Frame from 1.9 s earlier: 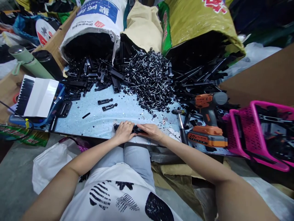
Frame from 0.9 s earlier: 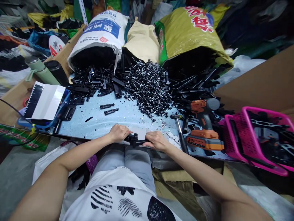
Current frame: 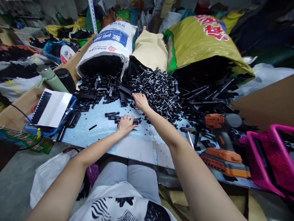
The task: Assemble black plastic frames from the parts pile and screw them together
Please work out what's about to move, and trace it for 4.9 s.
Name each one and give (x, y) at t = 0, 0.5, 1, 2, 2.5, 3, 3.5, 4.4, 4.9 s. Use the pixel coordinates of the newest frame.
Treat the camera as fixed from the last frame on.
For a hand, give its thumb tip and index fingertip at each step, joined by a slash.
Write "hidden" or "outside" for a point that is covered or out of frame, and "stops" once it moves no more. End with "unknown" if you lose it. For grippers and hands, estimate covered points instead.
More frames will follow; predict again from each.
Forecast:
black plastic folding frame: (130, 122) (128, 112) stops
black plastic frame body: hidden (137, 91) (170, 89) (143, 147) (143, 141) (140, 142) (134, 148) (137, 143) (139, 153)
long black plastic arm: hidden hidden hidden hidden hidden hidden hidden (150, 145) (143, 154)
left hand: (139, 128)/(135, 117) (99, 97)/(100, 98) (98, 100)/(96, 103) (133, 143)/(137, 135) (137, 145)/(140, 136) (134, 140)/(137, 133) (131, 149)/(142, 147) (141, 143)/(140, 139) (141, 159)/(140, 146)
right hand: (135, 100)/(133, 95) (140, 92)/(141, 91) (166, 95)/(168, 96) (145, 139)/(140, 132) (141, 146)/(139, 133) (137, 144)/(138, 130) (196, 132)/(199, 131) (148, 155)/(148, 148) (145, 158)/(147, 154)

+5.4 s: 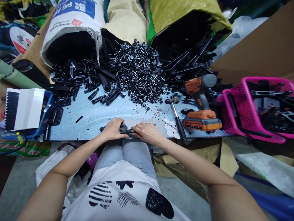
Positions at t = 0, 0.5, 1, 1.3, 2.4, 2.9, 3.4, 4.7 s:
black plastic frame body: (126, 130) (124, 132) (121, 129) (119, 122) (114, 124) (114, 124) (113, 126) (117, 130)
long black plastic arm: (130, 131) (128, 133) (127, 130) (128, 126) (128, 125) (129, 126) (137, 128) (129, 130)
small hammer with black grip: (177, 118) (177, 118) (177, 118) (177, 118) (177, 118) (177, 118) (176, 118) (171, 125)
left hand: (128, 137)/(125, 122) (126, 139)/(123, 125) (124, 134)/(120, 121) (124, 126)/(122, 118) (110, 124)/(111, 121) (110, 124)/(111, 121) (139, 143)/(139, 128) (123, 133)/(119, 126)
right hand: (132, 134)/(134, 130) (130, 135)/(131, 131) (130, 131)/(130, 129) (130, 129)/(130, 125) (126, 121)/(131, 126) (127, 124)/(131, 126) (169, 112)/(172, 110) (131, 133)/(132, 126)

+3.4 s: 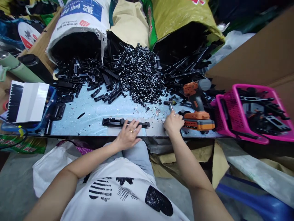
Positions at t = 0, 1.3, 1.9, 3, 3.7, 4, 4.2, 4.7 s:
black plastic frame body: (115, 122) (118, 127) (121, 125) (124, 122) (124, 122) (124, 123) (128, 124) (129, 129)
long black plastic arm: (138, 125) (130, 127) (138, 127) (142, 126) (142, 126) (139, 127) (140, 126) (139, 133)
short black plastic link: (113, 125) hidden hidden (121, 130) (121, 130) (121, 130) hidden hidden
small hammer with black grip: (175, 117) (170, 124) stops
left hand: (140, 139)/(140, 125) (125, 129)/(121, 123) (132, 131)/(131, 122) (124, 99)/(126, 100) (112, 121)/(116, 123) (117, 122)/(117, 120) (129, 128)/(129, 120) (131, 133)/(126, 127)
right hand: (168, 112)/(171, 110) (132, 130)/(133, 123) (141, 127)/(144, 125) (149, 109)/(148, 107) (139, 118)/(138, 120) (136, 124)/(133, 122) (139, 129)/(141, 122) (136, 128)/(145, 127)

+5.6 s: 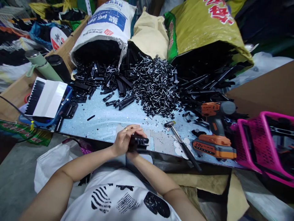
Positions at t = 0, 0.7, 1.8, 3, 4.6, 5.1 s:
black plastic frame body: hidden (133, 135) (126, 111) stops
black plastic frame body: hidden hidden (130, 121) (137, 135) (140, 127) (137, 128)
short black plastic link: (108, 96) (108, 96) (109, 98) (129, 128) hidden hidden

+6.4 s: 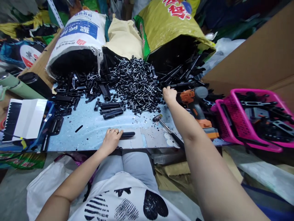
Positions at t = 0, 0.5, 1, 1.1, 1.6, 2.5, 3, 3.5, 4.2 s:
long black plastic arm: hidden (127, 153) (141, 149) (140, 148) (140, 146) (140, 147) (140, 147) (140, 147) (141, 142)
left hand: (119, 137)/(124, 132) (120, 126)/(120, 126) (136, 148)/(132, 133) (137, 149)/(132, 134) (133, 145)/(129, 136) (112, 129)/(114, 128) (114, 133)/(116, 135) (117, 135)/(116, 127) (135, 143)/(135, 134)
right hand: (168, 90)/(167, 90) (138, 153)/(132, 143) (141, 146)/(143, 143) (141, 146)/(143, 142) (141, 143)/(143, 138) (143, 117)/(141, 115) (139, 131)/(137, 133) (137, 132)/(136, 134) (140, 141)/(135, 133)

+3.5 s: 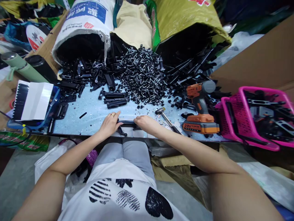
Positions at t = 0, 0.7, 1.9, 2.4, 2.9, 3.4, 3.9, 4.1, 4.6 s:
black plastic frame body: (128, 125) (130, 125) (128, 125) (128, 126) (131, 127) (131, 158) (116, 129) (116, 131) (122, 127)
long black plastic arm: (140, 128) (145, 127) (149, 128) (149, 128) (145, 130) (150, 163) (129, 131) (129, 131) (141, 124)
short black plastic link: (122, 131) hidden (127, 128) hidden hidden hidden hidden hidden hidden
left hand: (120, 122)/(120, 115) (137, 132)/(138, 123) (128, 131)/(128, 132) (122, 131)/(120, 133) (132, 133)/(133, 126) (124, 148)/(127, 151) (117, 123)/(111, 126) (116, 124)/(110, 127) (121, 121)/(114, 125)
right hand: (140, 122)/(138, 123) (142, 130)/(138, 123) (128, 131)/(126, 127) (119, 129)/(117, 122) (143, 133)/(150, 127) (151, 156)/(150, 151) (130, 128)/(137, 130) (129, 132)/(137, 130) (125, 131)/(127, 123)

